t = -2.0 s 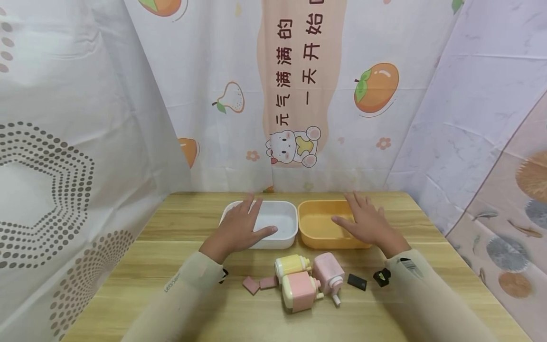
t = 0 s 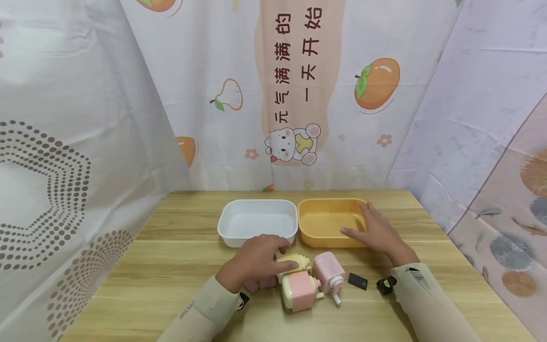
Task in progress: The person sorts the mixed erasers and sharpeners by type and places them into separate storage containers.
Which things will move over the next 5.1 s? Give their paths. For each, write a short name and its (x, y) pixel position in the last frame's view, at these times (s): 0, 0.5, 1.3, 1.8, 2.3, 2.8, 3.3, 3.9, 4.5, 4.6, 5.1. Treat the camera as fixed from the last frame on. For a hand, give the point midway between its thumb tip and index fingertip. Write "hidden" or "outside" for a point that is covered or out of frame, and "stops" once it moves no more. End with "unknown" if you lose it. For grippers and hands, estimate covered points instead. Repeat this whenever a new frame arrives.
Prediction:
yellow pencil sharpener: (294, 262) (293, 262) (291, 264) (290, 264) (290, 264) (292, 261) (292, 257) (295, 245) (300, 233) (301, 231) (311, 220)
left hand: (293, 260) (291, 263) (282, 268) (280, 274) (277, 276) (281, 272) (281, 264) (285, 251) (292, 236) (294, 233) (303, 221)

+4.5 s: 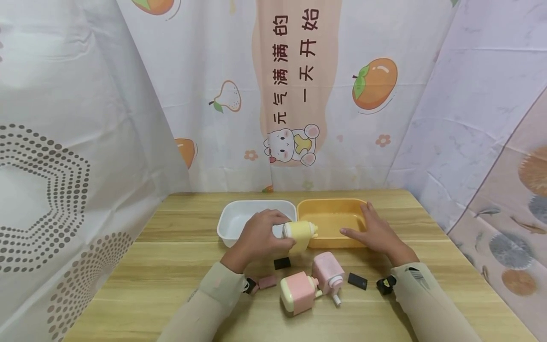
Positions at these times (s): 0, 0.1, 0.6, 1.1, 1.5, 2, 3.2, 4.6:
yellow pencil sharpener: (299, 233) (300, 231) (310, 221) (316, 214) (321, 209) (322, 209) (318, 214) (315, 211)
left hand: (291, 236) (293, 233) (302, 222) (308, 213) (315, 211) (317, 210) (314, 213) (307, 211)

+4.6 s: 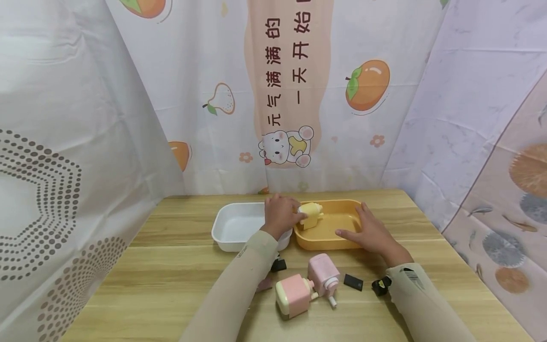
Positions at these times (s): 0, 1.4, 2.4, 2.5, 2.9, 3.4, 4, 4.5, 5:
left hand: (303, 212) (296, 219) (292, 242) (292, 245) (293, 259) (294, 288) (290, 300) stops

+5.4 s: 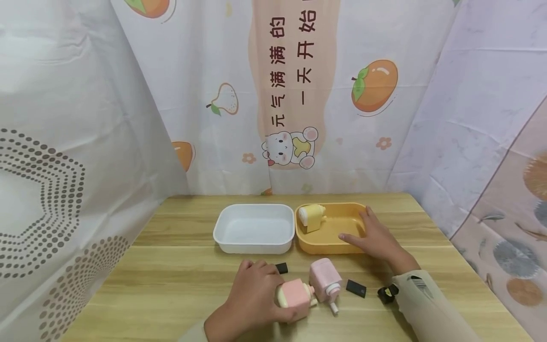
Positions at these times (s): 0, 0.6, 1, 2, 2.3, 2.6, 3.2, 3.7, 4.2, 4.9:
pink and cream pencil sharpener: (294, 297) (292, 287) (290, 278) (291, 254) (293, 249) (298, 242) (305, 233) (308, 226) (313, 221) (318, 222)
left hand: (289, 305) (285, 296) (283, 285) (287, 260) (289, 254) (294, 247) (302, 237) (305, 229) (309, 225) (314, 224)

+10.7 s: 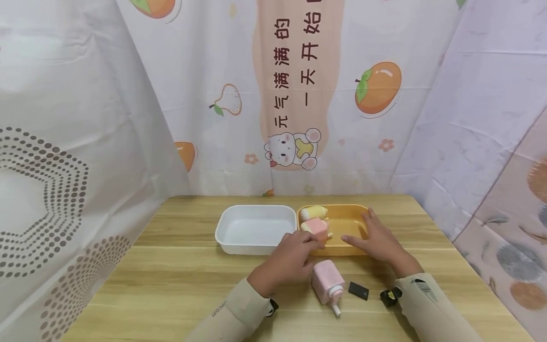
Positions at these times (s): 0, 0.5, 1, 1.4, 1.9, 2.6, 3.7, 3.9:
left hand: (316, 257) (324, 275) (328, 280) (330, 282) (331, 283) (327, 283) (322, 287) (324, 286)

